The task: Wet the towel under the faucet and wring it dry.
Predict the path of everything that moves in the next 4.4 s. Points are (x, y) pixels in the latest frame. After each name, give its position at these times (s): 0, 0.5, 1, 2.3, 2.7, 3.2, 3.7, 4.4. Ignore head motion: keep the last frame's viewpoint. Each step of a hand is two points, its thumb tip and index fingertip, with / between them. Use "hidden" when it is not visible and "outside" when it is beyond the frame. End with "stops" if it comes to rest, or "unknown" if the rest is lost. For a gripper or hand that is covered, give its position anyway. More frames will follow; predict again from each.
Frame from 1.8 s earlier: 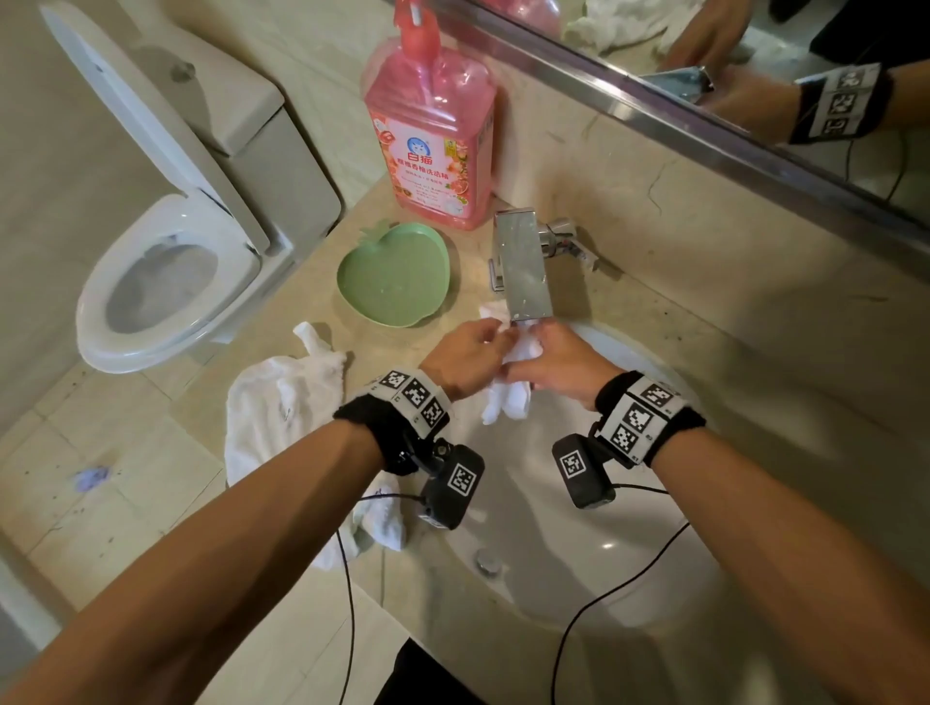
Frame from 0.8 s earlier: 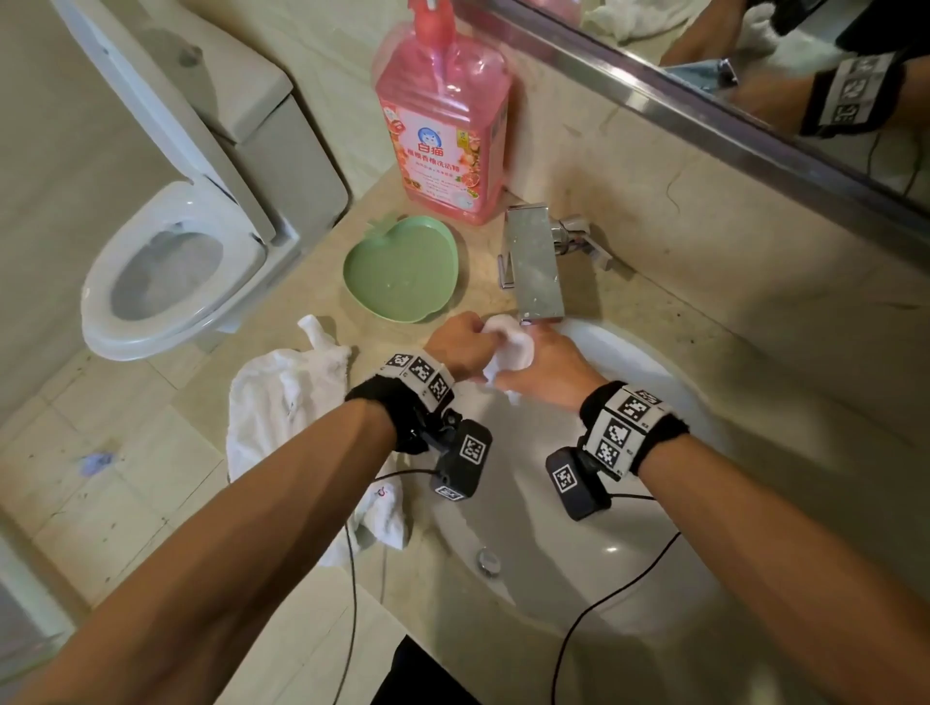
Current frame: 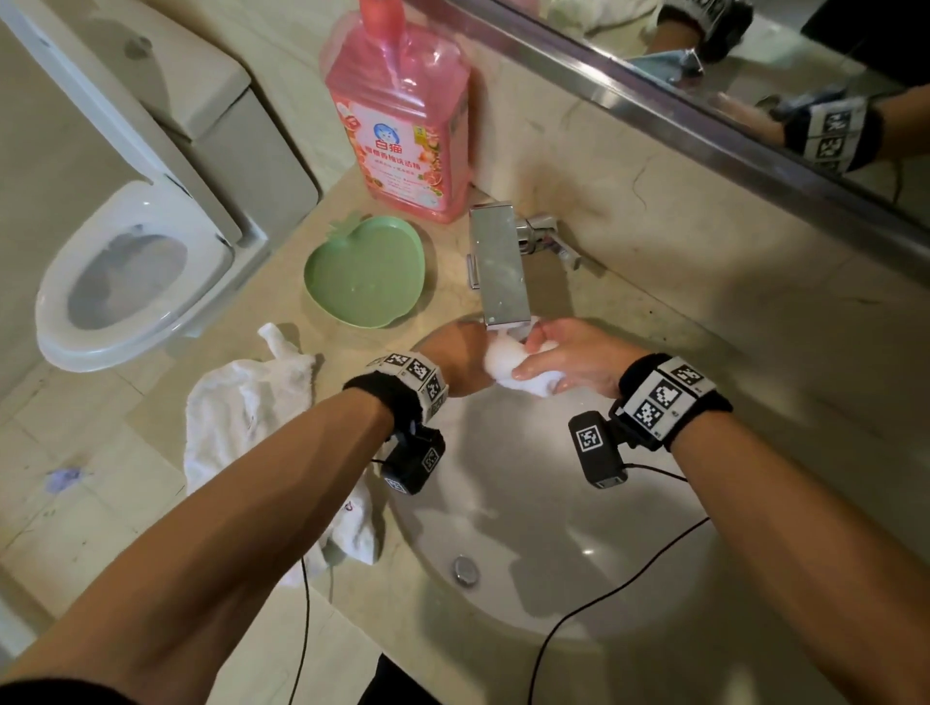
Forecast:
white towel with red flower emblem: (517, 363) (499, 357) (507, 352) (510, 358) (494, 353) (502, 364) (489, 358) (503, 350)
left hand: (506, 369)/(509, 347) (496, 347)/(488, 358) (512, 360)/(515, 335) (501, 332)/(491, 319) (460, 345)/(472, 314) (478, 372)/(479, 349) (501, 389)/(494, 351) (484, 357)/(482, 354)
right hand: (516, 377)/(526, 354) (494, 384)/(506, 375) (499, 372)/(512, 355) (534, 359)/(536, 318) (526, 350)/(507, 316) (531, 331)/(512, 343) (513, 360)/(493, 337) (498, 379)/(501, 354)

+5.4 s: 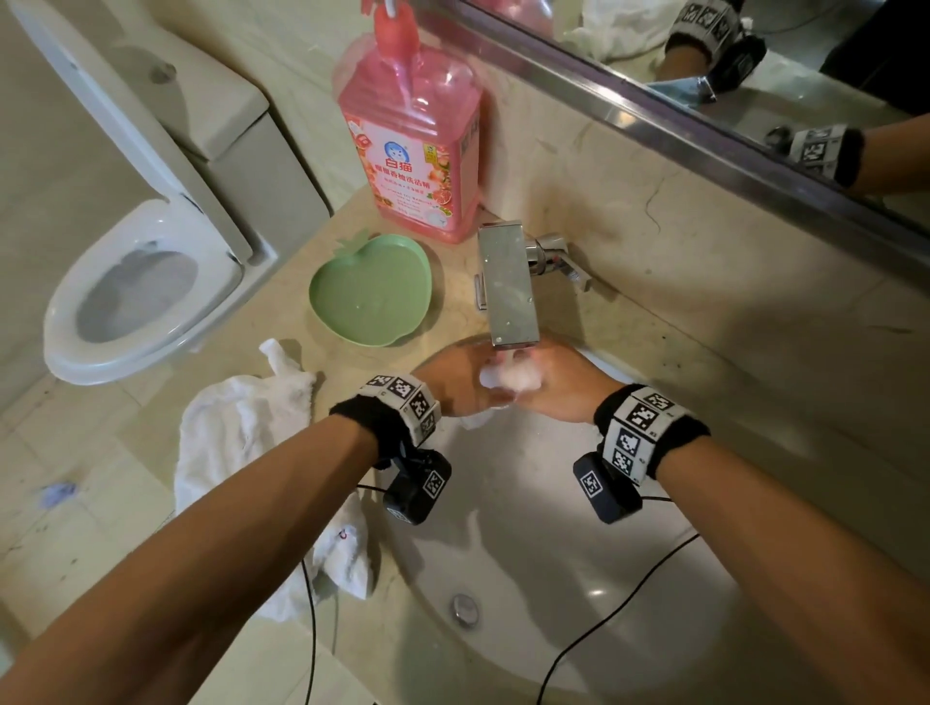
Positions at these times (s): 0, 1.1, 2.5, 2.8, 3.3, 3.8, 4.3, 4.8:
white towel with red flower emblem: (513, 376) (499, 381) (520, 371) (494, 370) (514, 380) (504, 383) (495, 385) (505, 380)
left hand: (512, 394)/(503, 358) (472, 353)/(475, 339) (490, 377)/(492, 363) (484, 395)/(477, 365) (505, 374)/(503, 375) (483, 388)/(497, 343) (486, 365)/(472, 356) (500, 337)/(475, 335)
right hand: (500, 395)/(496, 360) (533, 388)/(536, 346) (515, 402)/(529, 359) (485, 404)/(489, 386) (509, 394)/(519, 386) (500, 391)/(505, 365) (493, 383)/(500, 363) (491, 378)/(502, 350)

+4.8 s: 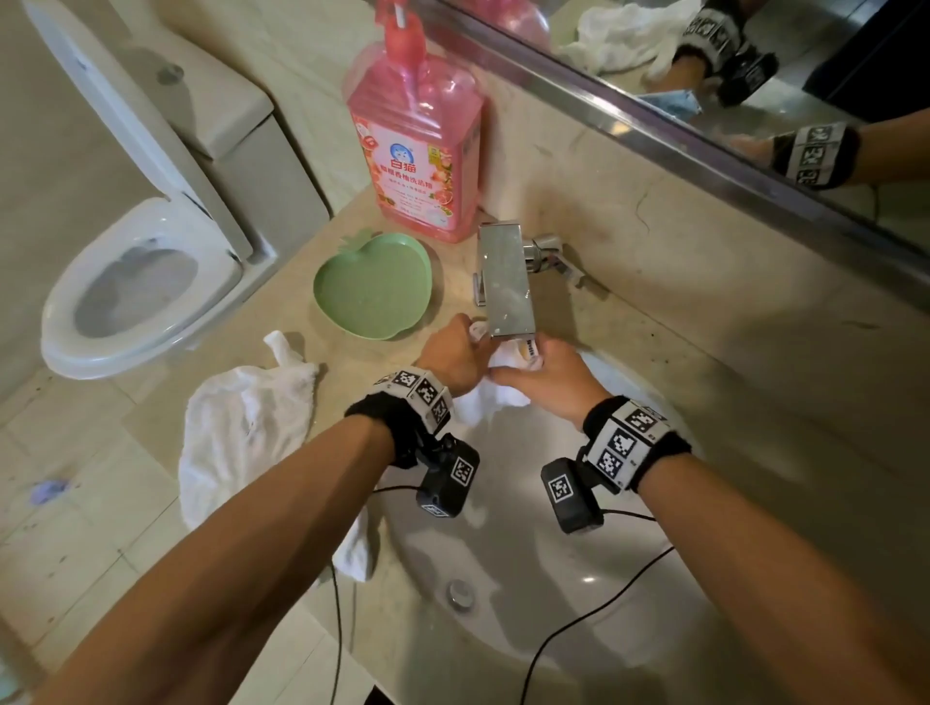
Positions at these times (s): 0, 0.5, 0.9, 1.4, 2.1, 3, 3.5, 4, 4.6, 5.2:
white towel with red flower emblem: (501, 374) (492, 365) (528, 367) (478, 361) (502, 368) (525, 350) (498, 407) (488, 421) (480, 428) (489, 420)
left hand: (497, 332)/(473, 330) (497, 406)/(504, 345) (509, 381)/(496, 342) (481, 402)/(482, 369) (496, 370)/(487, 336) (511, 382)/(480, 334) (462, 403)/(477, 374) (444, 411)/(466, 374) (455, 444)/(448, 432) (458, 417)/(471, 373)
right hand: (489, 371)/(499, 344) (515, 360)/(510, 325) (532, 365)/(536, 345) (491, 372)/(481, 338) (514, 384)/(509, 350) (537, 355)/(577, 276) (497, 413)/(509, 392) (463, 472)/(471, 434) (505, 444)/(494, 409) (469, 458)/(479, 437)

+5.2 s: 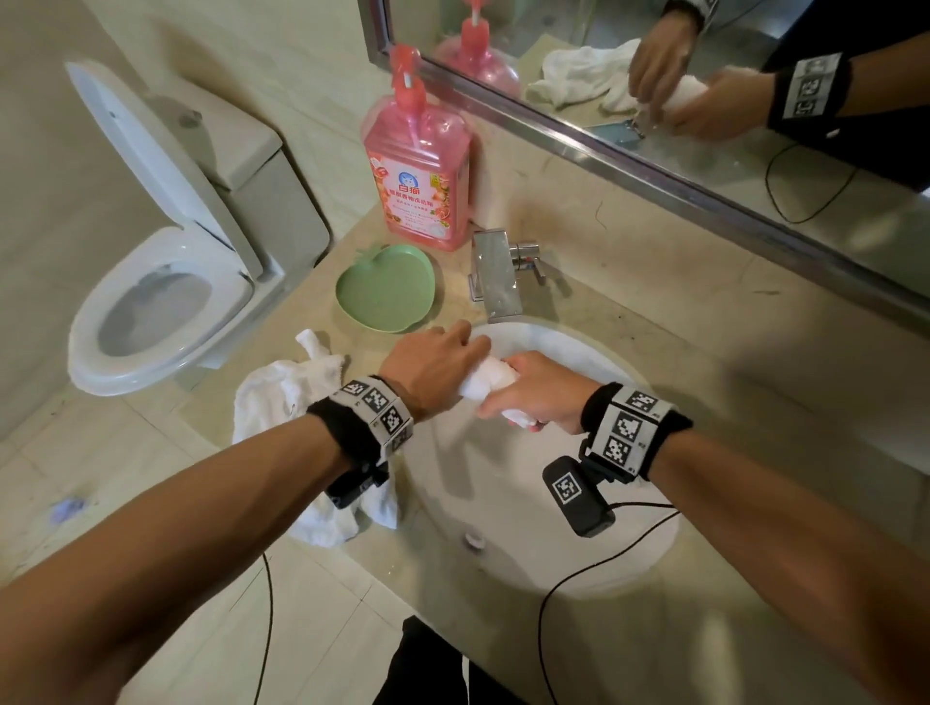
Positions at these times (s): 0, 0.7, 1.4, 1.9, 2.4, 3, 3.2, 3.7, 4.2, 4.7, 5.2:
white towel with red flower emblem: (491, 382) (492, 440) (503, 414) (492, 452) (486, 458) (504, 434) (501, 438) (494, 457) (510, 427) (495, 400) (477, 399)
left hand: (467, 383)/(475, 347) (471, 457)/(465, 453) (477, 407)/(483, 365) (461, 455)/(472, 442) (463, 479)/(469, 468) (479, 423)/(485, 391) (472, 445)/(482, 423) (477, 481)/(475, 472) (502, 426)/(496, 375) (478, 363)/(479, 335) (489, 362)/(470, 343)
right hand: (478, 411)/(485, 395) (495, 458)/(509, 450) (473, 455)/(478, 431) (478, 488)/(496, 478) (491, 476)/(501, 480) (475, 489)/(499, 459) (483, 488)/(505, 465) (499, 474)/(512, 467) (481, 468)/(522, 452) (511, 399)/(483, 391) (489, 379)/(494, 369)

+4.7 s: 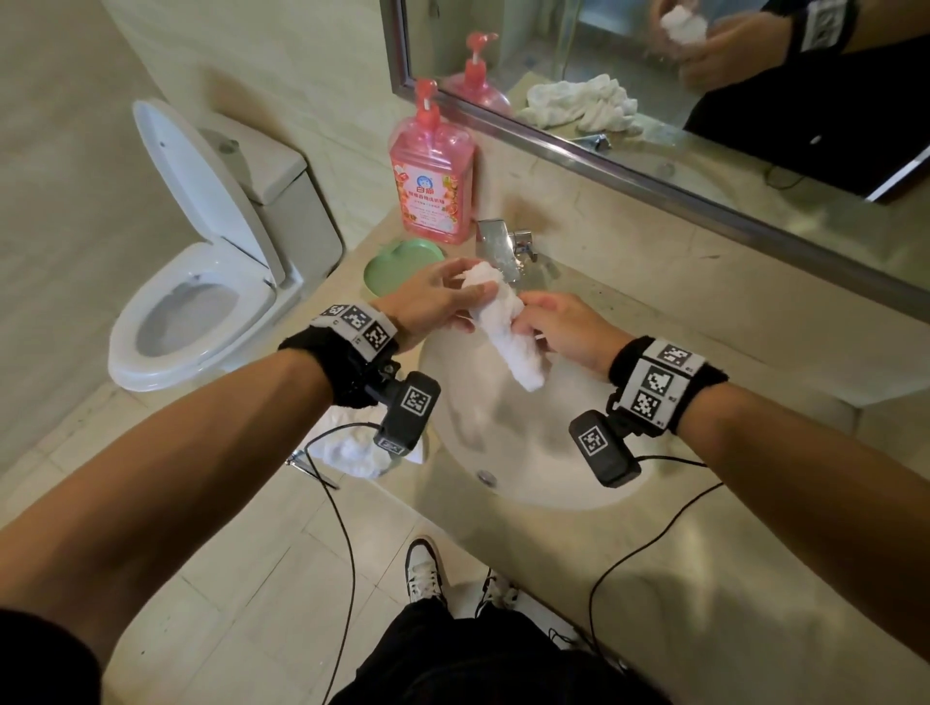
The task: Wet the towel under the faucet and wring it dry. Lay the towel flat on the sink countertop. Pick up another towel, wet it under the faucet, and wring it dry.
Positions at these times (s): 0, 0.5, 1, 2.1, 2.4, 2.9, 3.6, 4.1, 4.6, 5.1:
white towel with red flower emblem: (504, 321) (492, 321) (489, 323) (500, 330) (517, 345) (531, 401) (621, 562) (612, 588) (616, 579) (620, 569)
white towel with red flower emblem: (371, 440) (371, 440) (371, 440) (371, 440) (371, 440) (371, 440) (371, 440) (371, 440) (359, 412) (361, 381)
left hand: (492, 290)/(490, 277) (500, 287)/(484, 282) (507, 311)/(499, 290) (521, 323)/(500, 316) (516, 304)/(516, 313) (521, 371)/(528, 376) (593, 548)/(598, 519) (561, 506)/(560, 493) (345, 423)/(353, 401) (366, 339)/(366, 345)
right hand: (516, 321)/(496, 313) (500, 304)/(503, 299) (503, 306)/(512, 297) (523, 312)/(528, 312) (539, 328)/(539, 319) (545, 401)/(557, 393) (665, 601)/(689, 578) (618, 537)/(630, 531) (361, 421)/(379, 391) (366, 381)/(389, 380)

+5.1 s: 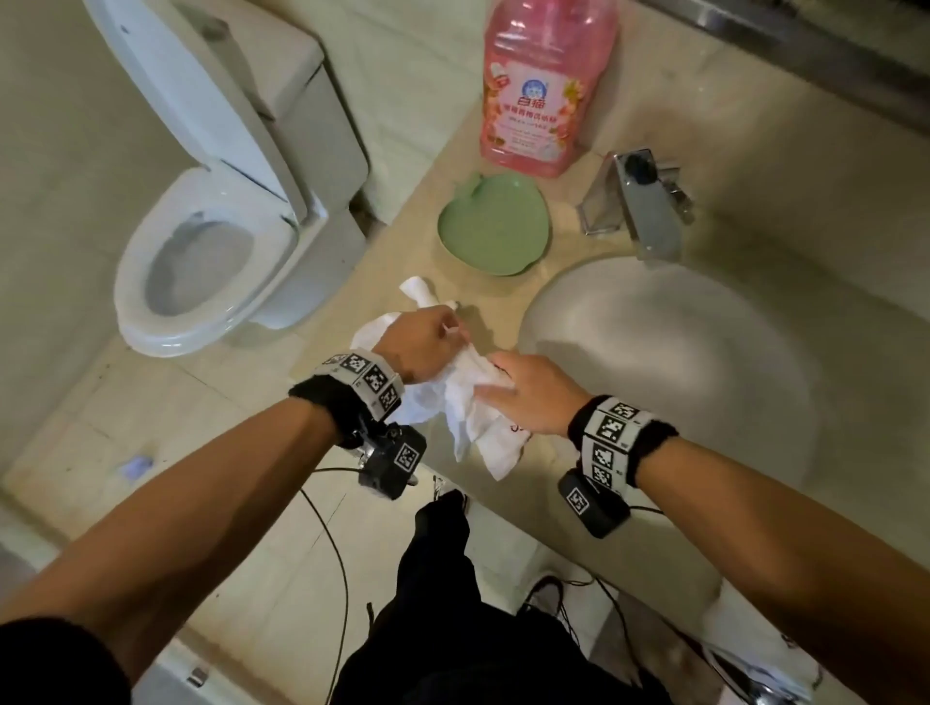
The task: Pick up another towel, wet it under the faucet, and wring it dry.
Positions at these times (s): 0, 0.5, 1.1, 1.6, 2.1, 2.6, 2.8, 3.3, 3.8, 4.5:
white towel with red flower emblem: (475, 400) (503, 314) (490, 286) (494, 276) (643, 280) outside outside (899, 354) (834, 408) outside
left hand: (463, 331)/(460, 335) (494, 307)/(504, 332) (478, 265)/(472, 275) (485, 269)/(480, 277) (625, 313)/(579, 246) outside/(923, 152) outside outside outside outside
right hand: (472, 391)/(498, 385) (510, 248)/(504, 248) (493, 235)/(508, 211) (506, 220)/(516, 211) (678, 223)/(635, 203) outside outside outside outside outside

